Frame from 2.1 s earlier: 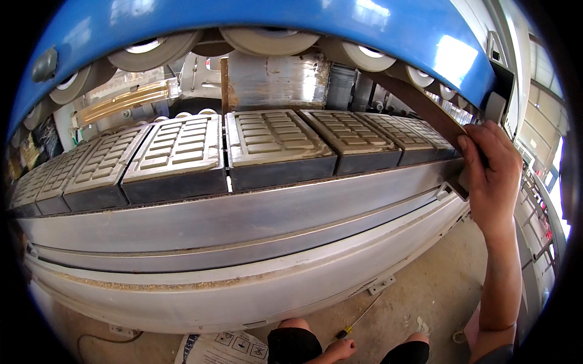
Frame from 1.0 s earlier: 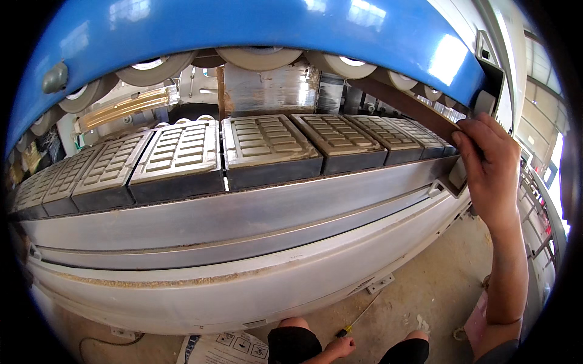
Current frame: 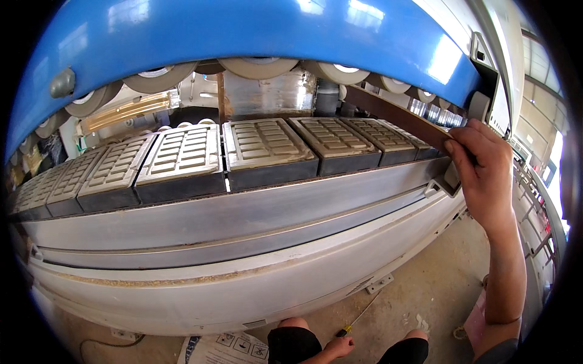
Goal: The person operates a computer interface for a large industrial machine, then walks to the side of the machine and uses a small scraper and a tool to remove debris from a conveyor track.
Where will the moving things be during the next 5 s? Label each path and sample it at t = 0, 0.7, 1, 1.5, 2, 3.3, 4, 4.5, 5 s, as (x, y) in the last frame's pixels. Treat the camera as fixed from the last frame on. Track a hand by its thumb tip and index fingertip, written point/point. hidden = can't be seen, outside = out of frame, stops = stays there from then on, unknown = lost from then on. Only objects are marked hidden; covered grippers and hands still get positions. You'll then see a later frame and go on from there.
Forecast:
flat brown scraper strip: hidden (400, 122) (441, 141) (440, 321) (412, 337) (429, 309) (453, 248) (417, 124) (412, 119)
left hand: (353, 345)/(351, 345) (350, 345)/(347, 344) (350, 346)/(346, 347) (322, 339)/(311, 345) (309, 348)/(303, 351) (424, 314)/(427, 298) (358, 316)/(346, 320) (255, 224)/(215, 153) (253, 239)/(202, 160)

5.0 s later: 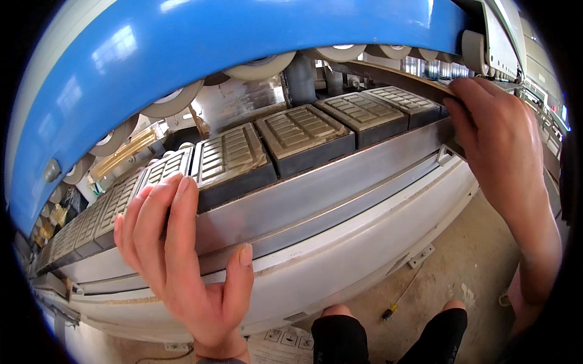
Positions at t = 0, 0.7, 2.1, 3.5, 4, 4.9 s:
flat brown scraper strip: (403, 81) (398, 233) (388, 67) (380, 67) (400, 58) (406, 88)
left hand: (244, 246)/(182, 185) (263, 299)/(213, 186) (189, 254)/(188, 260) (246, 247)/(216, 182) (281, 223)/(251, 173) (259, 230)/(241, 243)
right hand: (459, 104)/(461, 97) (469, 240)/(469, 233) (432, 86)/(438, 85) (428, 89)/(432, 82) (452, 81)/(452, 74) (451, 106)/(446, 96)

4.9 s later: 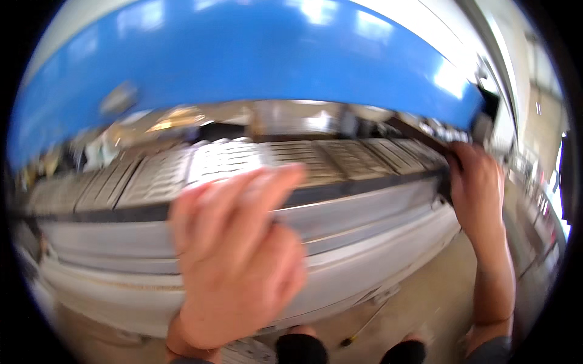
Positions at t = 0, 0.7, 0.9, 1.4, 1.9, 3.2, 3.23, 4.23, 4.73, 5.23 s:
flat brown scraper strip: (421, 136) (416, 122) (416, 122) (414, 124) (414, 124) (414, 130) (414, 129) (425, 134) (423, 134) (430, 136)
left hand: (280, 243)/(261, 254) (271, 245)/(236, 257) (276, 250)/(241, 260) (285, 261)/(251, 266) (272, 273)/(252, 273) (279, 267)/(253, 273) (279, 268)/(253, 273) (269, 275)/(259, 279) (276, 276)/(264, 280) (275, 275)/(262, 280)
right hand: (455, 159)/(452, 150) (440, 138)/(443, 136) (439, 136)/(443, 138) (440, 137)/(443, 132) (440, 141)/(444, 132) (444, 144)/(449, 137) (444, 144)/(448, 137) (468, 164)/(455, 142) (467, 175)/(454, 155) (482, 163)/(457, 141)

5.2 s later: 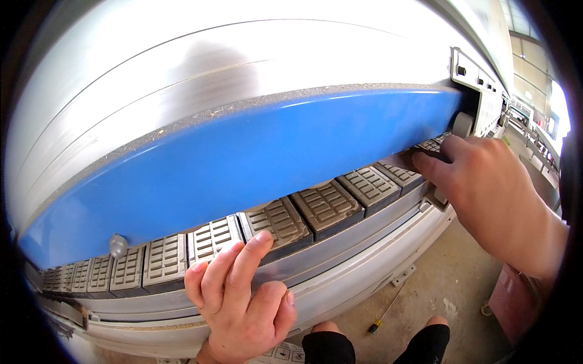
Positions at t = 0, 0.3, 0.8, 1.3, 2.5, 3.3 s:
flat brown scraper strip: (401, 160) (393, 162) (394, 161) (397, 161) (381, 159) (378, 157)
right hand: (454, 179)/(428, 161) (445, 174)/(414, 158) (441, 168)/(410, 155) (440, 180)/(425, 167) (435, 184)/(421, 171) (438, 187)/(422, 173)

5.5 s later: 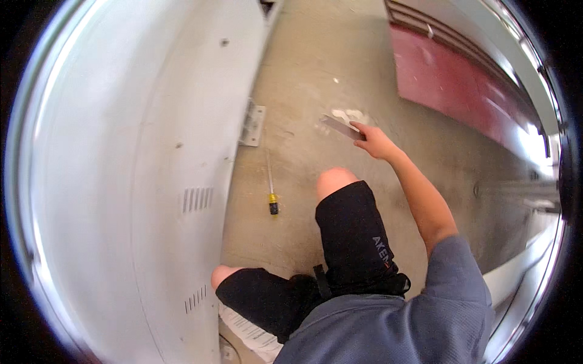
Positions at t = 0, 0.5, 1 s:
flat brown scraper strip: (344, 128) (266, 260) (254, 257)
right hand: (357, 144)/(352, 127) (299, 260)/(260, 248) (288, 261)/(257, 248)

